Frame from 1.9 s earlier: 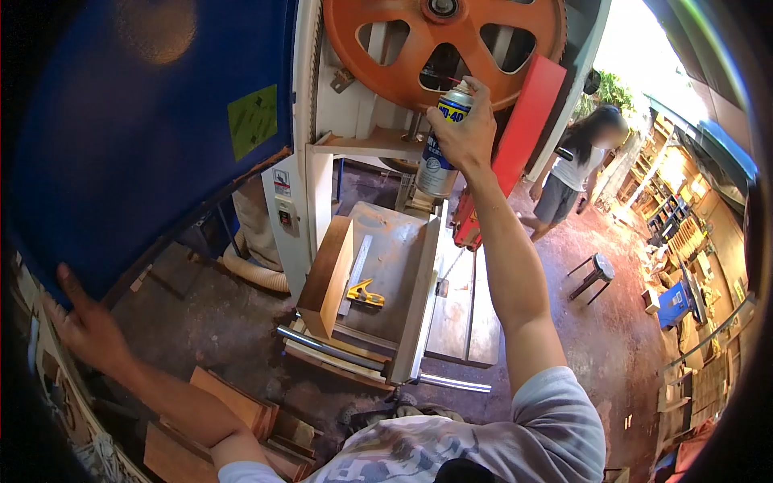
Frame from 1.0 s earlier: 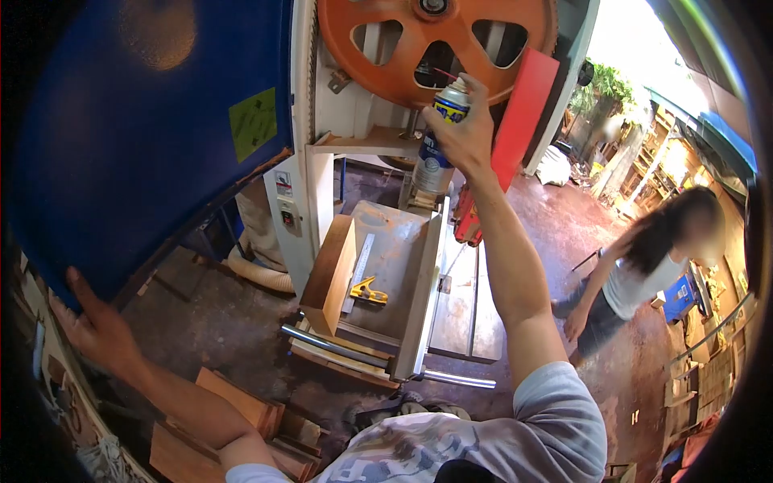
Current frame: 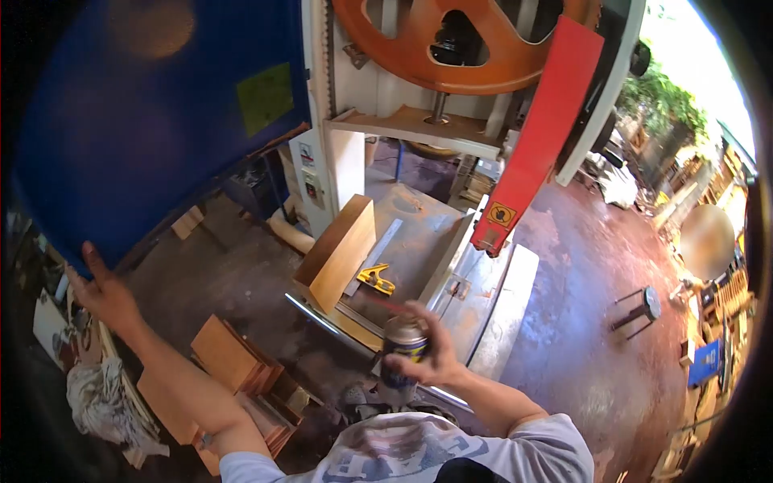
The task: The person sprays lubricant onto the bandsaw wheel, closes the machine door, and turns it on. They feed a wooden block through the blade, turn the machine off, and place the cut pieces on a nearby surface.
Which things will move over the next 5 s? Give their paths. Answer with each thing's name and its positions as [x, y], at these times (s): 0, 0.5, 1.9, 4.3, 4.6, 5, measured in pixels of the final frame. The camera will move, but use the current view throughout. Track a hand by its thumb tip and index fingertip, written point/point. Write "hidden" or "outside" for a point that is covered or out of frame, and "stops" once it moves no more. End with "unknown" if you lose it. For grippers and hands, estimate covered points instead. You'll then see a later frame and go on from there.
WD-40 spray can: [402, 354] [433, 307] [416, 161] [400, 243] [410, 223] [408, 230]
blue bandsaw door: [163, 115] [153, 133] [209, 109] [197, 124] [189, 120] [172, 128]
left hand: [86, 242]/[73, 252] [86, 247]/[61, 269] [82, 201]/[75, 211] [75, 196]/[70, 195] [75, 231]/[64, 231] [102, 266]/[75, 282]
right hand: [392, 355]/[407, 306] [426, 303]/[454, 256] [413, 160]/[399, 135] [373, 247]/[398, 206] [398, 222]/[430, 195] [393, 232]/[425, 201]

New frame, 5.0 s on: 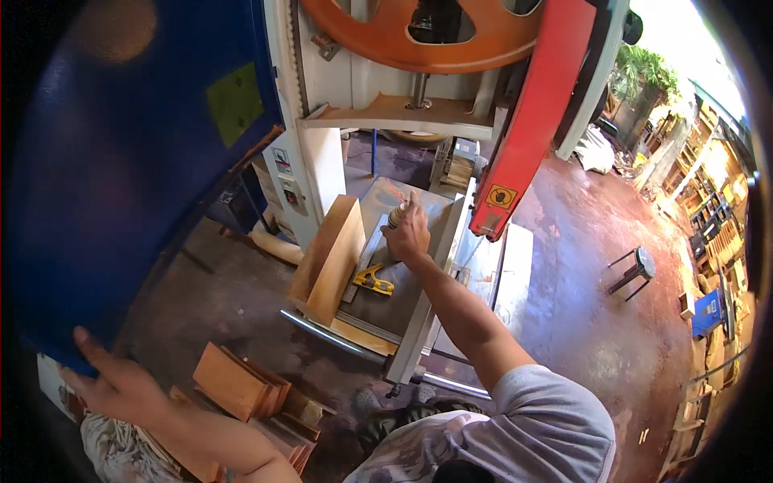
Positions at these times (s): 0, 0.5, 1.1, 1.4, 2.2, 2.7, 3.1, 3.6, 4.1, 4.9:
blue bandsaw door: [133, 151] [121, 159] [477, 13] [486, 1] [495, 8] [478, 27] [450, 67] [404, 137] stops
black door-locking knob: [632, 27] [632, 27] [632, 27] [633, 25] [618, 13] hidden hidden hidden hidden hidden
left hand: [78, 325]/[59, 345] [207, 377]/[120, 386] [579, 177]/[613, 142] [576, 164]/[604, 121] [643, 60]/[641, 7] [633, 51]/[630, 1] unknown
right hand: [384, 229]/[414, 192] [400, 290]/[422, 246] [672, 97]/[657, 74] [651, 35]/[636, 12] [628, 1]/[624, 9] [662, 9]/[641, 25] unknown

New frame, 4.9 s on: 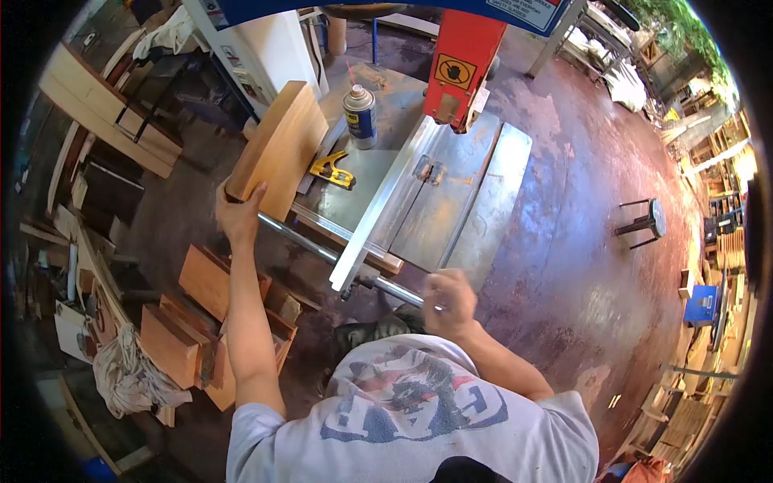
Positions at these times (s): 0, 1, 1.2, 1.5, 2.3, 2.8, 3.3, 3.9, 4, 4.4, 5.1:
WD-40 spray can: [361, 117] [344, 97] [345, 99] [344, 106] stops
thick wooden block: [279, 150] [213, 313] [211, 307] [219, 301] [456, 335] [444, 307] [433, 298] [472, 298] [473, 296] [470, 297] [517, 329]
left hand: [263, 184]/[233, 176] [211, 362]/[186, 355] [206, 362]/[182, 350] [203, 365]/[175, 346] [423, 415]/[427, 418] [435, 358]/[401, 337] [404, 327]/[388, 311] [491, 370]/[506, 361] [493, 369]/[506, 358] [358, 334]/[341, 313] [473, 430]/[511, 394]
right hand: [426, 291]/[431, 278] [321, 105]/[357, 92] [330, 111]/[368, 94] [262, 277]/[294, 228] [548, 338]/[513, 302] [496, 331]/[493, 290] [518, 301]/[500, 279] [521, 319]/[492, 301] [516, 322]/[491, 303] [497, 321]/[486, 297] [492, 370]/[471, 336]

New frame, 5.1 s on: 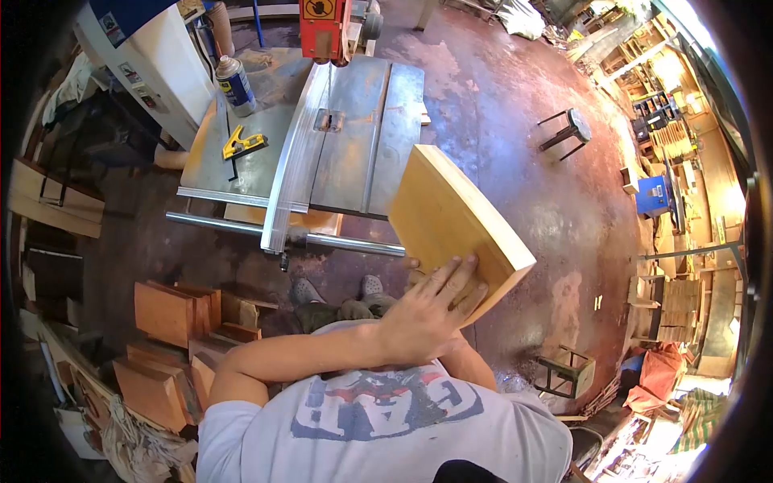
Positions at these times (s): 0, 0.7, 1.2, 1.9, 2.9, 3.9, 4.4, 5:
thick wooden block: [459, 229] [488, 224] [466, 216] [411, 230] [349, 209] [285, 201] [289, 194] [290, 190]
left hand: [459, 343]/[478, 286] [496, 320]/[516, 272] [410, 241]/[403, 230] [374, 257]/[393, 262] [343, 220]/[333, 177] [165, 99]/[148, 94] [159, 96]/[151, 97] [164, 97]/[154, 98]
right hand: [451, 277]/[416, 252] [481, 272]/[450, 247] [467, 260]/[475, 241] [516, 236]/[550, 202] [352, 282]/[381, 233] [255, 282]/[298, 230] [254, 282]/[300, 226] [254, 280]/[302, 217]

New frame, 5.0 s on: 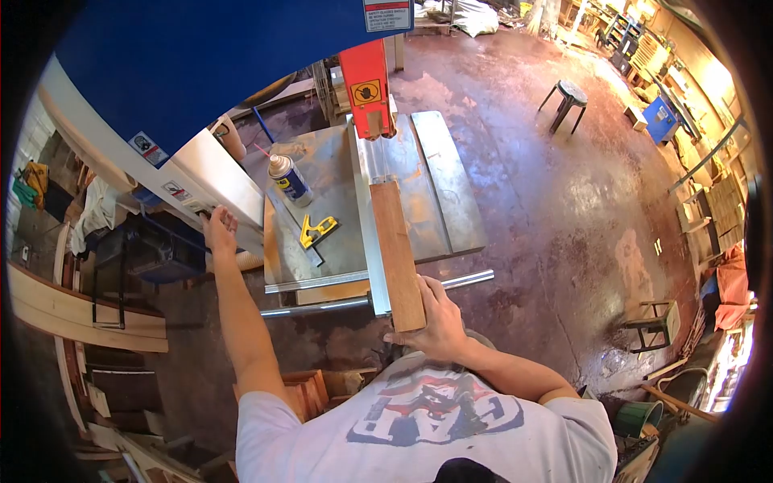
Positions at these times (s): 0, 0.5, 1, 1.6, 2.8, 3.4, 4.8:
thick wooden block: [397, 255] [394, 250] [394, 251] [396, 255] [471, 287] [563, 219] hidden
left hand: [220, 207]/[206, 210] [223, 209]/[217, 205] [288, 281]/[274, 272] [417, 315]/[364, 299] [518, 304]/[505, 317] [565, 222]/[566, 226] [411, 131]/[422, 136]
right hand: [391, 340]/[416, 273] [402, 333]/[410, 268] [417, 329]/[410, 265] [419, 329]/[416, 270] [523, 130]/[515, 129] [396, 43]/[389, 42] [181, 48]/[182, 55]

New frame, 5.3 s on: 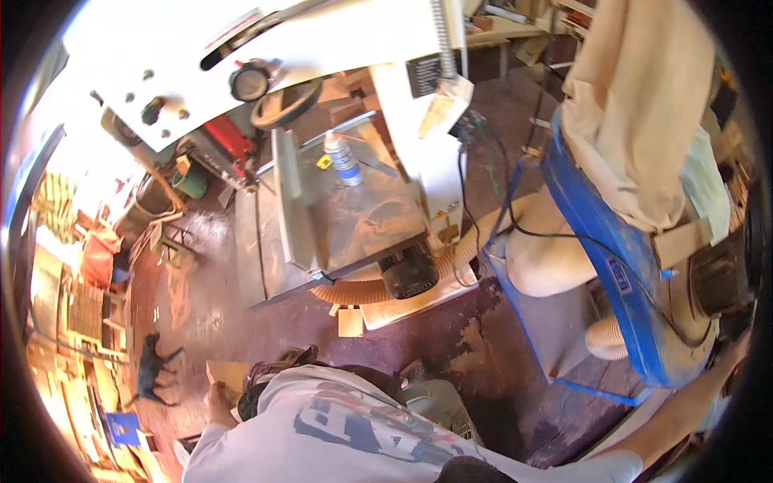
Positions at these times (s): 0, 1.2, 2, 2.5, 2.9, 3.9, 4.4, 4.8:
thick wooden block: [230, 384] [222, 373] [194, 233] [201, 166] [176, 181] [189, 214] [190, 230] [176, 277]
left hand: [239, 378]/[230, 377] [219, 378]/[215, 378] [183, 243]/[184, 239] [194, 177]/[197, 172] [174, 187]/[173, 190] [187, 211]/[192, 216] [187, 225]/[195, 224] [173, 269]/[179, 269]

